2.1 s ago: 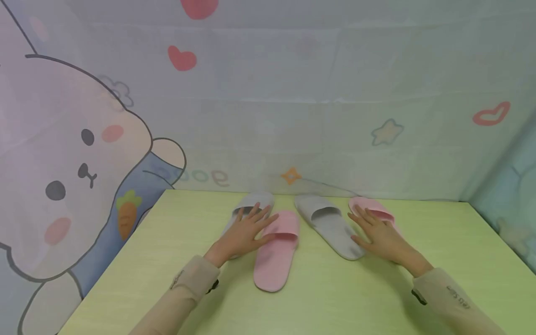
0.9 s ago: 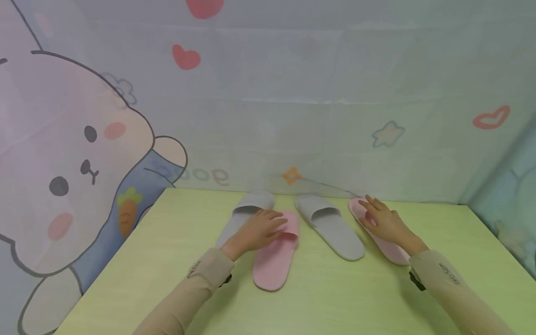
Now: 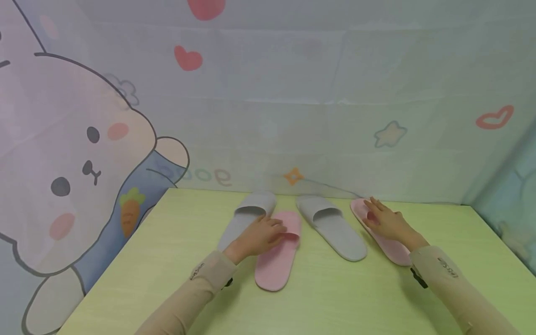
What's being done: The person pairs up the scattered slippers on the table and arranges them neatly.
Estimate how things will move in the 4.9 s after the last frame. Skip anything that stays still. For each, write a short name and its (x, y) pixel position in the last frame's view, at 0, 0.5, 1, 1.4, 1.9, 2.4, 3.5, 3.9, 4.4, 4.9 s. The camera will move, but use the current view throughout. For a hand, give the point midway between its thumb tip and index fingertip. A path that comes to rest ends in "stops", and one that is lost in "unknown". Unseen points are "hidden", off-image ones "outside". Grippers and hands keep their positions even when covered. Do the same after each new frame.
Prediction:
pink slipper: (278, 250) (278, 250) (279, 250) (281, 248) (284, 250) (291, 260) (307, 270) (319, 278) (330, 283) (346, 285)
pink slipper: (383, 232) (383, 232) (384, 233) (384, 231) (387, 235) (389, 240) (396, 248) (399, 253) (404, 258) (413, 264)
left hand: (282, 230) (284, 234) (285, 237) (288, 235) (290, 238) (290, 244) (298, 258) (305, 268) (314, 275) (326, 280)
right hand: (357, 208) (357, 212) (359, 215) (362, 214) (366, 219) (369, 222) (375, 232) (378, 236) (382, 239) (391, 242)

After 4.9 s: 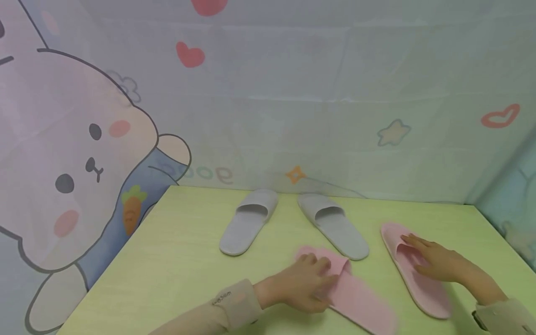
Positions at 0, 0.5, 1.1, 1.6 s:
pink slipper: (347, 289) (363, 291) (382, 296) (392, 297)
pink slipper: (416, 270) (426, 273) (432, 276) (439, 279)
left hand: (326, 284) (338, 290) (357, 303) (369, 306)
right hand: (394, 246) (404, 249) (407, 247) (412, 251)

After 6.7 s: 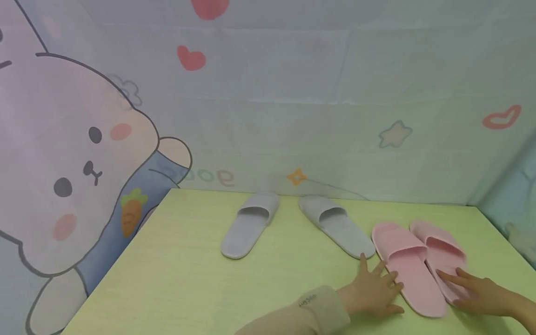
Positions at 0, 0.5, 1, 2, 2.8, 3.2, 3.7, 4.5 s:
pink slipper: (409, 267) (403, 260) (403, 261) (401, 257) (393, 247) (389, 240) (384, 234) (382, 232)
pink slipper: hidden (438, 257) (440, 258) (439, 256) (430, 245) (425, 240) (420, 235) (420, 235)
left hand: (394, 291) (388, 285) (405, 317) (403, 314) (395, 298) (388, 288) (381, 280) (379, 277)

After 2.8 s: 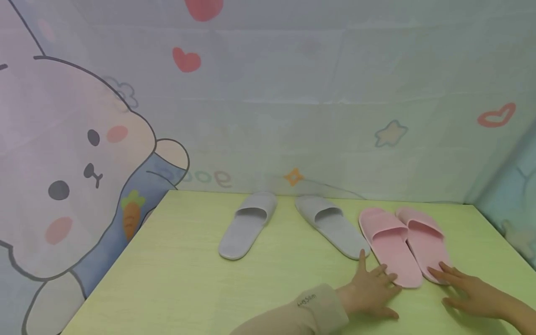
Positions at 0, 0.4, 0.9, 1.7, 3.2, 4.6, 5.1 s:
pink slipper: (390, 246) (386, 239) (381, 233) stops
pink slipper: (426, 244) (421, 239) (417, 234) stops
left hand: (392, 297) (386, 287) (379, 279) (377, 276) (325, 247) (259, 236) (247, 237)
right hand: (419, 275) (416, 270) (408, 264) (406, 263) (368, 257) (347, 246) (342, 245)

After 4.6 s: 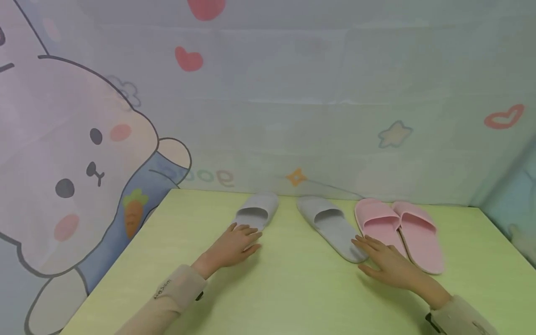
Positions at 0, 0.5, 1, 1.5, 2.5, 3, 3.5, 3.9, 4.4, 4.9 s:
gray slipper: (250, 224) (250, 224) (250, 224) (250, 224) (251, 226) (260, 230) (267, 231) (266, 232) (269, 232) (279, 232)
left hand: (260, 236) (247, 237) (241, 241) (239, 249) (236, 250) (246, 254) (252, 256) (250, 256) (253, 257) (262, 258)
right hand: (348, 248) (343, 247) (339, 247) (340, 248) (340, 251) (334, 258) (334, 261) (338, 260) (338, 262) (336, 266)

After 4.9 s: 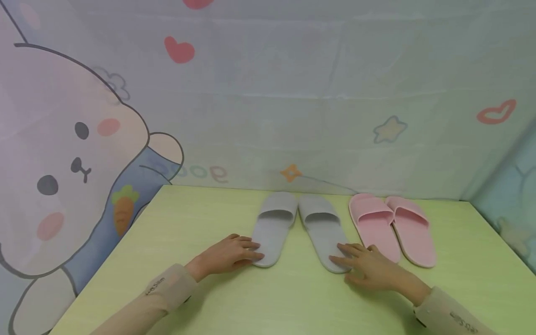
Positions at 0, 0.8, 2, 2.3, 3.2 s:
gray slipper: (273, 228) (281, 229) (292, 230) stops
left hand: (256, 254) (265, 255) (281, 260) (283, 259) (284, 256)

